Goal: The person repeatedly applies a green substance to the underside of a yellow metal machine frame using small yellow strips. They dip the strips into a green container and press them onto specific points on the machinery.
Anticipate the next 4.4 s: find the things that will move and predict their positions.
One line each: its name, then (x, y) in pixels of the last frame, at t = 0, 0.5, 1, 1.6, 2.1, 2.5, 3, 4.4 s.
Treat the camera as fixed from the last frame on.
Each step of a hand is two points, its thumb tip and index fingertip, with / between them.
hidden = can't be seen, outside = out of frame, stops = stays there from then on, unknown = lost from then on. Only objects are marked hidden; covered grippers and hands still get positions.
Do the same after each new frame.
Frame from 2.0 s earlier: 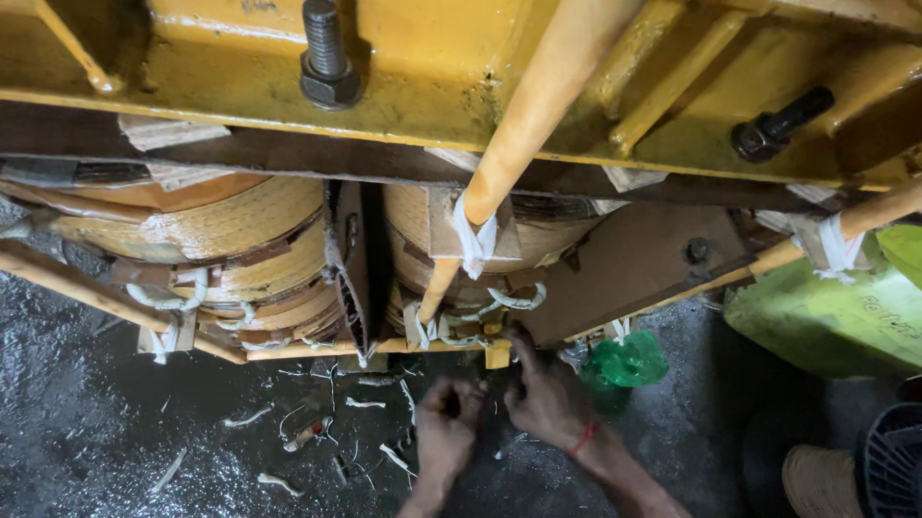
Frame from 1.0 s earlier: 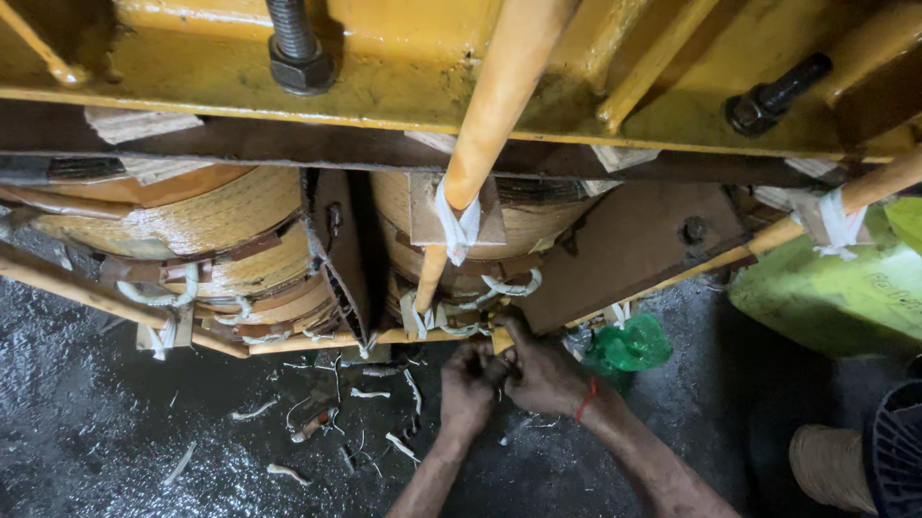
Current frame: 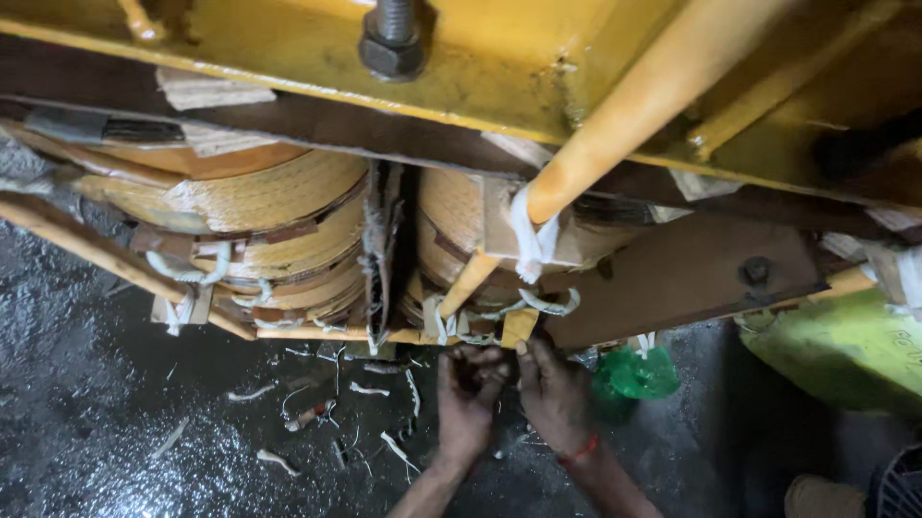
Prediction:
yellow paper strip: (517, 328) (522, 325) (508, 340) (497, 376) (498, 347) (511, 329) (499, 343) (509, 343)
left hand: (501, 370)/(483, 356) (514, 351)/(484, 340) (497, 369)/(465, 334) (495, 376)/(473, 340) (504, 361)/(473, 337) (508, 345)/(481, 334) (487, 365)/(458, 328) (489, 364)/(497, 359)
right hand: (524, 353)/(521, 339) (531, 375)/(539, 341) (502, 383)/(498, 312) (515, 373)/(507, 334) (516, 351)/(509, 327) (522, 373)/(519, 323) (511, 390)/(505, 324) (506, 346)/(501, 329)

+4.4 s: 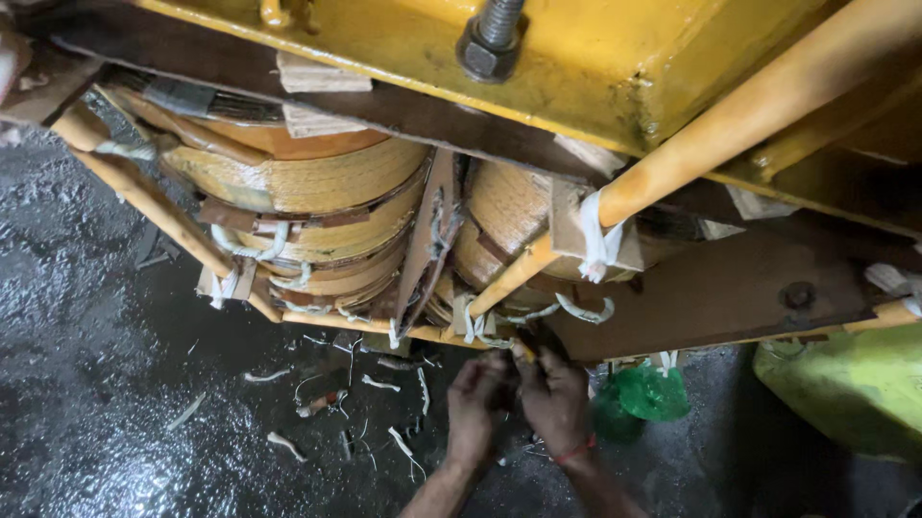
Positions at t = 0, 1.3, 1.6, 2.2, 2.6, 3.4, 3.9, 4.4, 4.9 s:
left hand: (503, 370)/(511, 366) (517, 357)/(519, 369) (509, 360)/(514, 359) (499, 365)/(493, 376) (508, 366)/(481, 343) (475, 370)/(473, 340) (480, 371)/(479, 338) (476, 364)/(479, 347) (484, 375)/(476, 335)
right hand: (522, 353)/(518, 337) (528, 402)/(540, 356) (539, 395)/(540, 385) (618, 417)/(633, 391) (617, 413)/(637, 389) (531, 404)/(523, 377) (524, 417)/(532, 370) (525, 425)/(520, 405) (536, 373)/(531, 343)

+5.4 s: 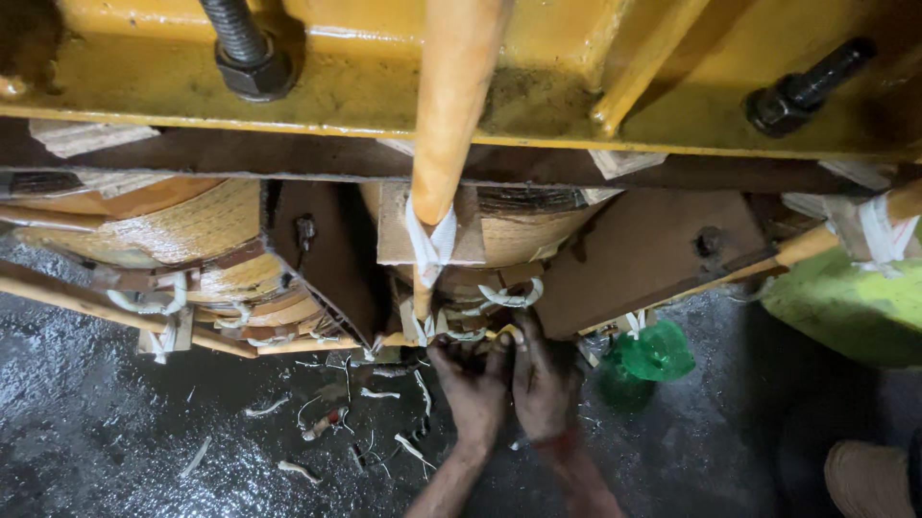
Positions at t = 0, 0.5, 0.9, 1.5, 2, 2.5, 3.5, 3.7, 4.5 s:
yellow paper strip: hidden hidden hidden hidden hidden hidden (778, 359) (520, 508) outside
left hand: (502, 343)/(461, 329) (504, 336)/(466, 327) (497, 328)/(455, 313) (506, 365)/(466, 331) (496, 376)/(489, 351) (586, 380)/(584, 362) (675, 480)/(666, 439) outside/(492, 482) outside
right hand: (528, 351)/(529, 320) (519, 373)/(533, 328) (517, 374)/(516, 325) (540, 383)/(542, 337) (602, 460)/(551, 410) outside (870, 514)/(824, 447) outside (647, 516)/(603, 434)

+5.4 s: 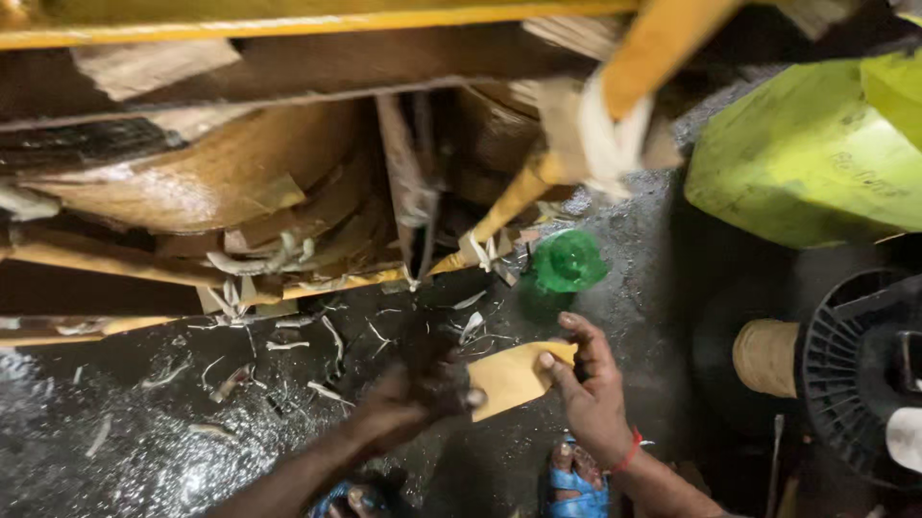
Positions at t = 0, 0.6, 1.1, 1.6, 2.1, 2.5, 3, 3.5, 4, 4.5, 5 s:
yellow paper strip: (516, 377) (491, 408) (498, 407) (480, 380) (484, 399) (488, 417) (520, 372) (488, 345) (555, 332) (553, 359) (565, 369)
left hand: (480, 396)/(477, 353) (450, 411)/(462, 399) (448, 412)/(457, 409) (450, 381)/(430, 383) (286, 476)/(283, 454) (429, 391)/(435, 350) (479, 356)/(475, 341) (489, 347)/(482, 348) (568, 307)/(568, 300) (554, 331)/(562, 311) (567, 347)/(581, 311)
right hand: (546, 360)/(561, 319) (540, 402)/(529, 364) (562, 409)/(544, 399) (505, 373)/(537, 314) (443, 456)/(427, 402) (525, 361)/(540, 278) (561, 346)/(576, 281) (568, 309)/(573, 271) (563, 301)/(561, 283) (577, 325)/(588, 305) (597, 305)/(604, 287)

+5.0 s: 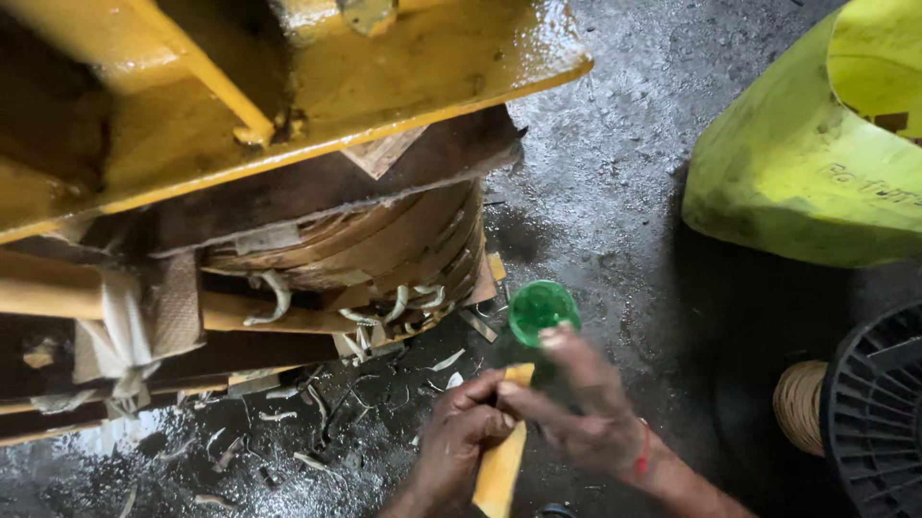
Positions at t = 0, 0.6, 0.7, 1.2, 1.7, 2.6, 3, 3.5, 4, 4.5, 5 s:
yellow paper strip: (503, 446) (542, 337) (547, 340) (534, 322) (473, 318) (469, 309) (480, 301) (462, 329) (457, 332) (421, 271) (459, 303)
left hand: (501, 421)/(526, 376) (467, 329)/(414, 304) (462, 304)/(409, 287) (454, 300)/(451, 281) (432, 325)/(432, 308) (452, 328)/(452, 314) (449, 301)/(436, 290) (442, 315)/(416, 298) (458, 322)/(425, 296) (470, 324)/(416, 290) (460, 307)/(448, 280)
right hand: (531, 373)/(516, 358) (541, 325)/(529, 307) (546, 323)/(534, 306) (530, 310)/(523, 290) (477, 296)/(471, 290) (487, 313)/(476, 292) (502, 314)/(490, 296) (480, 341)/(476, 327) (484, 302)/(481, 269) (444, 286)/(477, 253) (476, 315)/(473, 264)

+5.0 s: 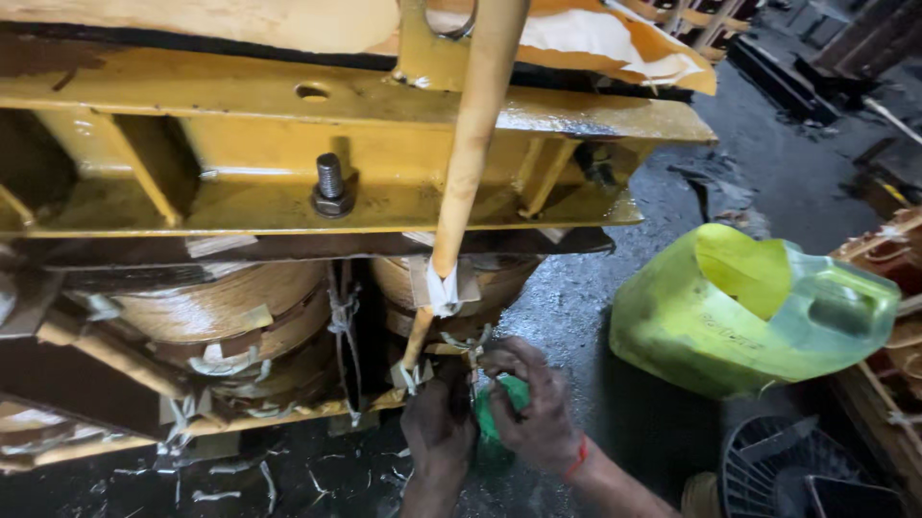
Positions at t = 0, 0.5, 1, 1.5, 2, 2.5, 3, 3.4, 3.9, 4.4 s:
yellow paper strip: (474, 374) (470, 375) (501, 379) (464, 380) (446, 354) (470, 358) (484, 374) (490, 366) (472, 369) (446, 358)
left hand: (463, 383)/(457, 359) (459, 390)/(464, 364) (479, 381)/(471, 365) (462, 385)/(462, 377) (453, 384)/(444, 379) (466, 377)/(460, 352) (465, 368)/(473, 355) (470, 368)/(474, 356) (471, 382)/(462, 370) (458, 377)/(452, 376)
right hand: (493, 381)/(507, 337) (477, 379)/(471, 358) (511, 389)/(509, 379) (501, 371)/(490, 380) (466, 359)/(487, 343) (478, 374)/(501, 346) (491, 372)/(482, 343) (501, 370)/(510, 317) (471, 382)/(495, 327) (473, 366)/(490, 338)

